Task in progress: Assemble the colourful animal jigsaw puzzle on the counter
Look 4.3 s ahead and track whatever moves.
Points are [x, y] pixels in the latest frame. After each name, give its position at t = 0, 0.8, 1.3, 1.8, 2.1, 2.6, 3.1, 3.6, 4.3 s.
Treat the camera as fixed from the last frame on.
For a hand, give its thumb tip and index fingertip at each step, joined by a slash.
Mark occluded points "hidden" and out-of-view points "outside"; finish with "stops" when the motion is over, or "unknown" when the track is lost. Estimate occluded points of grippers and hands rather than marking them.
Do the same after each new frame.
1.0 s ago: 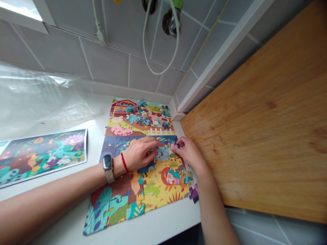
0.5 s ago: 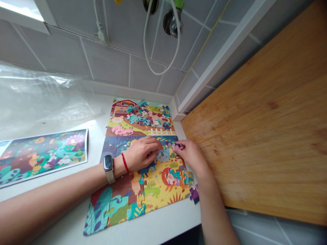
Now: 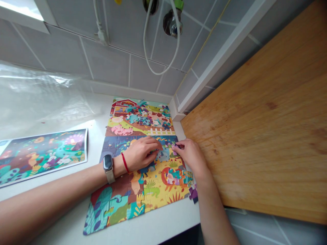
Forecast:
pink and teal puzzle piece: [174, 177] [174, 177] [174, 177] [174, 177] [174, 177] [174, 177] [174, 177] [174, 174] [172, 160]
left hand: [157, 151]/[163, 152] [157, 151]/[162, 152] [157, 152]/[162, 153] [156, 152]/[162, 154] [157, 152]/[162, 154] [166, 193]/[171, 184] [163, 222]/[171, 188] [165, 192]/[172, 181] [162, 175]/[166, 168]
right hand: [173, 147]/[174, 145] [177, 144]/[175, 141] [183, 140]/[178, 138] [177, 146]/[179, 148] [177, 142]/[180, 144] [175, 135]/[176, 140] [175, 134]/[176, 139] [176, 134]/[175, 139] [167, 149]/[162, 148]

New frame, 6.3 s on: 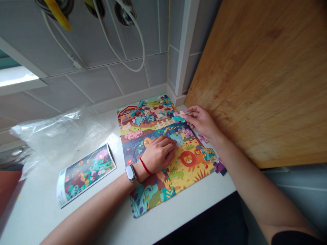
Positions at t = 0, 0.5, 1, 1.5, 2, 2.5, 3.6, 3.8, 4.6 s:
pink and teal puzzle piece: [179, 117] [177, 120] [175, 125] [176, 125] [177, 125] [176, 134] [177, 137] [177, 136] [180, 136]
left hand: [175, 150]/[178, 150] [177, 153]/[177, 152] [177, 153]/[176, 152] [177, 153]/[176, 152] [176, 153]/[177, 153] [174, 152]/[178, 150] [179, 155]/[181, 143] [179, 155]/[181, 143] [181, 159]/[183, 143]
right hand: [180, 115]/[186, 112] [178, 119]/[179, 114] [175, 122]/[177, 120] [176, 121]/[179, 121] [177, 121]/[179, 120] [175, 131]/[175, 130] [185, 121]/[179, 121] [186, 121]/[179, 121] [188, 129]/[176, 124]

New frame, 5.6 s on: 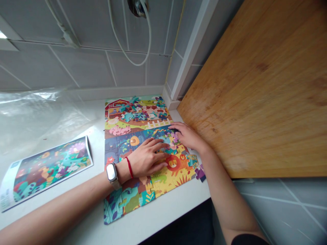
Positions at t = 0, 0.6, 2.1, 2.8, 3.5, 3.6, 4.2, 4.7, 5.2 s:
pink and teal puzzle piece: [169, 152] [172, 162] [172, 159] stops
purple flower-patterned puzzle piece: [191, 147] [191, 147] [187, 143] [168, 137] stops
left hand: [167, 164]/[169, 158] [167, 170]/[170, 166] [165, 157]/[165, 159] [157, 148]/[163, 143] [159, 150]/[167, 144] [160, 152]/[167, 144] [160, 155]/[168, 144] [162, 157]/[168, 143] [163, 156]/[169, 145]
right hand: [177, 132]/[166, 128] [182, 122]/[174, 117] [190, 142]/[184, 135] [167, 142]/[167, 132] [170, 143]/[170, 137] [170, 142]/[170, 136] [172, 142]/[171, 137] [174, 141]/[171, 137] [176, 135]/[170, 132]

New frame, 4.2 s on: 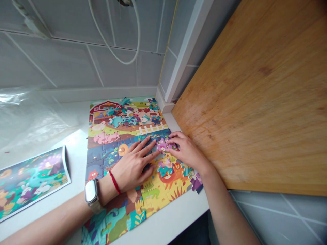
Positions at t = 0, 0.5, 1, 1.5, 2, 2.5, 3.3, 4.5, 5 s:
pink and teal puzzle piece: [166, 168] [166, 168] [166, 168] [166, 168] [165, 168] [157, 155] [159, 153] stops
left hand: [152, 165]/[161, 152] [155, 167]/[162, 151] [156, 166]/[162, 153] [155, 164]/[160, 162] [166, 176]/[162, 163] [164, 165]/[162, 156] [164, 165]/[162, 157] [169, 185]/[164, 186] [167, 183]/[162, 184]
right hand: [166, 149]/[165, 143] [168, 148]/[164, 144] [170, 142]/[164, 138] [170, 138]/[166, 138] [172, 135]/[168, 135] [168, 139]/[166, 139] [171, 141]/[166, 137] [178, 131]/[174, 131] [176, 132]/[172, 132]

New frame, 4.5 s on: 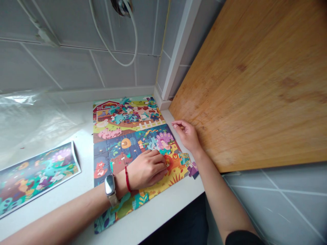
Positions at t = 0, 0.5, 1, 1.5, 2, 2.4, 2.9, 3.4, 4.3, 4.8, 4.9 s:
dark teal puzzle piece: [155, 116] [155, 116] [155, 116] [154, 117] [164, 115] [164, 113] [172, 125] [176, 142] stops
right hand: [174, 124]/[171, 125] [172, 125]/[169, 126] [170, 127]/[166, 129] [154, 123]/[150, 114] [158, 120]/[159, 114] [157, 117]/[160, 112] [168, 119]/[171, 122] [170, 139]/[173, 139] [133, 127]/[131, 118] [146, 106]/[142, 101] [149, 102]/[145, 98]

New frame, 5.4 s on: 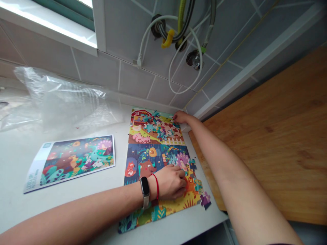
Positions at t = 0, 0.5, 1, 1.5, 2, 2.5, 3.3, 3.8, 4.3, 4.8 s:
dark purple puzzle piece: [205, 200] [205, 200] [205, 200] [206, 199] [208, 204] [184, 172] [175, 140] [174, 136] stops
left hand: [185, 191]/[179, 189] [184, 188]/[179, 188] [185, 188]/[179, 188] [191, 181]/[183, 187] [163, 134]/[171, 149] [166, 135]/[171, 151] [188, 165]/[180, 179] [158, 142]/[160, 133] [154, 142]/[155, 134] [165, 148]/[166, 141]
right hand: [170, 122]/[172, 121] [160, 138]/[160, 129] [172, 137]/[171, 136] [206, 209]/[204, 192] [211, 203]/[208, 201] [185, 171]/[183, 168] [180, 140]/[177, 139] [174, 146]/[173, 138] [177, 143]/[175, 140] [171, 147]/[168, 138]

